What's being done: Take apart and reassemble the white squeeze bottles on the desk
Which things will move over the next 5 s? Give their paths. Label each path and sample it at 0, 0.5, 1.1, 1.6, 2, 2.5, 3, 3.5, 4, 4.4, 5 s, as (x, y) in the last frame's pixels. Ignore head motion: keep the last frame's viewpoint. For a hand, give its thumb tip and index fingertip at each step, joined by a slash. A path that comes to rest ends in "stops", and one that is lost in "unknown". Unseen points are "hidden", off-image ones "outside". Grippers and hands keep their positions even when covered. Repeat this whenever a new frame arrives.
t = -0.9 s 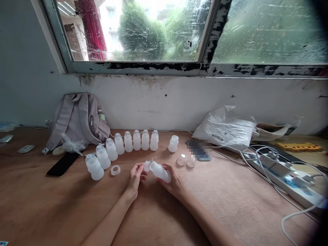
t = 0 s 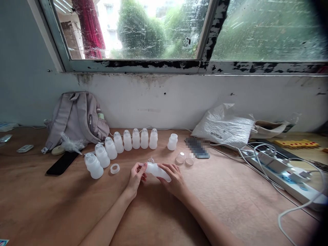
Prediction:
white squeeze bottle: (160, 173) (160, 173) (160, 173) (161, 173) (161, 173) (160, 174) (161, 178) (161, 182) (155, 176) (156, 177) (159, 180)
left hand: (146, 164)/(147, 168) (145, 164)/(146, 168) (146, 164)/(147, 168) (146, 167)/(148, 162) (145, 166)/(146, 161) (146, 167)/(145, 160) (146, 166)/(144, 159) (148, 167)/(149, 159) (146, 166)/(150, 167) (148, 167)/(151, 169) (148, 166)/(154, 164)
right hand: (160, 176)/(158, 165) (160, 176)/(158, 165) (159, 177)/(158, 165) (160, 177)/(158, 164) (160, 177)/(158, 164) (159, 180)/(157, 167) (158, 177)/(156, 170) (161, 170)/(153, 176) (155, 181)/(154, 168) (154, 181)/(155, 169) (158, 175)/(154, 173)

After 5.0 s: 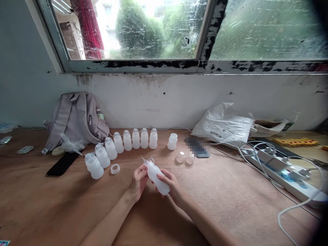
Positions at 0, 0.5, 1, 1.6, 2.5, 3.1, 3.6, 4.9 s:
white squeeze bottle: (159, 180) (157, 183) (149, 178) (151, 175) (156, 181) (156, 184) (165, 155) (163, 140)
white screw collar with nozzle: (150, 166) (147, 170) (143, 165) (153, 163) (165, 171) (165, 175) (171, 147) (164, 133)
clear plastic cap: (180, 159) (180, 159) (180, 159) (179, 161) (169, 168) (169, 172) (174, 144) (164, 131)
left hand: (148, 166)/(154, 164) (149, 168)/(153, 171) (149, 167)/(150, 163) (159, 178)/(153, 167) (161, 180)/(160, 171) (161, 182)/(160, 177) (150, 171)/(149, 162) (150, 175)/(153, 172)
right hand: (158, 175)/(154, 173) (156, 177)/(153, 174) (172, 162)/(171, 156) (177, 159)/(179, 155) (169, 162)/(172, 165) (167, 166)/(166, 173) (170, 147)/(172, 143) (152, 164)/(151, 161)

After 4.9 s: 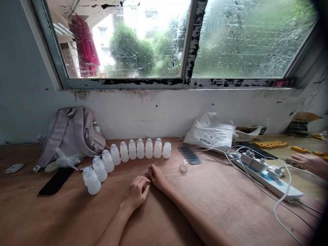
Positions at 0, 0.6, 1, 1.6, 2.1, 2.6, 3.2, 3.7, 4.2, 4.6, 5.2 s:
white screw collar ring: hidden (146, 180) (159, 183) (159, 185) (160, 185) (160, 185) (160, 185) (144, 179) (141, 177) (142, 178) (141, 175)
clear nozzle tip: hidden (158, 185) (159, 182) (159, 184) (159, 183) (160, 183) (160, 183) (145, 176) (142, 175) (142, 177) (141, 174)
left hand: (147, 185)/(151, 182) (149, 183)/(145, 175) (160, 187)/(158, 176) (160, 188)/(159, 180) (154, 179)/(155, 178) (158, 189)/(160, 181) (155, 187)/(157, 182) (144, 175)/(143, 173) (142, 175)/(142, 170) (143, 176)/(144, 172) (137, 170)/(141, 167)
right hand: (149, 174)/(148, 171) (157, 189)/(155, 181) (167, 172)/(166, 168) (166, 175)/(163, 171) (161, 184)/(158, 181) (161, 184)/(162, 183) (159, 185)/(158, 178) (166, 158)/(172, 153) (167, 155)/(171, 152) (161, 153)/(167, 149) (165, 156)/(169, 154)

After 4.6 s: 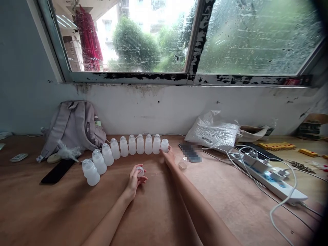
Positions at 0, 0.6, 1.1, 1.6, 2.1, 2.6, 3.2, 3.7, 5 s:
white squeeze bottle: (165, 146) (168, 148) (156, 169) (157, 171) (157, 170) (157, 171) (158, 172) (160, 173) (152, 173)
white screw collar ring: (140, 172) (139, 169) (144, 168) (146, 169) (146, 169) (147, 169) (146, 171) (149, 171) (141, 169)
left hand: (141, 170)/(142, 166) (135, 164)/(140, 162) (141, 165)/(139, 162) (146, 170)/(144, 164) (142, 168)/(143, 168) (144, 170)/(143, 164) (144, 167)/(146, 170) (144, 170)/(144, 165) (142, 168)/(142, 166)
right hand: (161, 150)/(168, 146) (165, 152)/(169, 150) (156, 174)/(155, 165) (160, 165)/(159, 166) (161, 164)/(160, 170) (161, 164)/(160, 170) (161, 165)/(159, 170) (163, 164)/(163, 170) (151, 181)/(153, 171)

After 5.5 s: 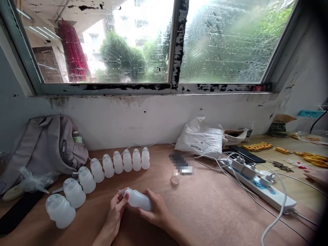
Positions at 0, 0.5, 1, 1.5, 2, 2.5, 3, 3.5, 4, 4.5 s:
white squeeze bottle: (140, 200) (138, 196) (139, 202) (138, 197) (139, 210) (142, 208) (143, 205) (143, 202) (143, 203) (140, 200)
white screw collar ring: (128, 195) (132, 182) (138, 186) (136, 181) (140, 191) (144, 188) (146, 187) (144, 184) stops
clear nozzle tip: (124, 192) (129, 177) (136, 178) (136, 175) (145, 184) (148, 184) (148, 183) hidden hidden hidden
clear plastic cap: (175, 180) (175, 180) (175, 180) (176, 179) (149, 175) (151, 175) (149, 179) (146, 179) (146, 181) (145, 178)
left hand: (127, 194)/(129, 189) (134, 197)/(135, 188) (135, 188)/(146, 189) (133, 182)/(143, 181) (145, 197)/(148, 193) (150, 210)/(147, 189) (150, 205)/(149, 190) (148, 200)/(148, 194) (149, 203)/(150, 194) (143, 199)/(137, 181)
right hand: (139, 211)/(141, 201) (145, 198)/(140, 195) (145, 200)/(143, 189) (173, 176)/(175, 169) (154, 171)/(153, 170) (153, 167)/(152, 171) (147, 170)/(146, 173) (147, 172)/(142, 174) (148, 175)/(143, 176) (142, 186)/(144, 172)

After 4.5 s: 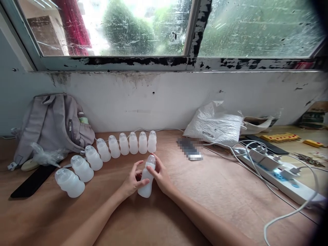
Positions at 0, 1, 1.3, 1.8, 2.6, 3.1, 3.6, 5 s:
white squeeze bottle: (147, 180) (164, 146) (162, 143) stops
white squeeze bottle: (71, 184) (71, 184) (71, 184) (71, 184) (71, 184) (68, 183) (114, 175) (157, 181)
white screw collar ring: (151, 165) (165, 140) (163, 137) stops
clear plastic cap: (152, 160) (165, 138) (163, 135) stops
clear plastic cap: (63, 176) (63, 176) (63, 176) (63, 176) (63, 176) (59, 177) (85, 182) (137, 184)
left hand: (149, 179)/(143, 162) (148, 180)/(145, 168) (148, 180)/(145, 169) (147, 179)/(145, 168) (147, 179)/(144, 169) (81, 187)/(71, 177) (91, 183)/(88, 176) (135, 172)/(134, 188)
right hand: (148, 167)/(150, 154) (161, 154)/(163, 151) (158, 152)/(161, 148) (158, 151)/(163, 148) (160, 157)/(164, 153) (163, 167)/(162, 169) (163, 166)/(158, 167) (162, 177)/(160, 178)

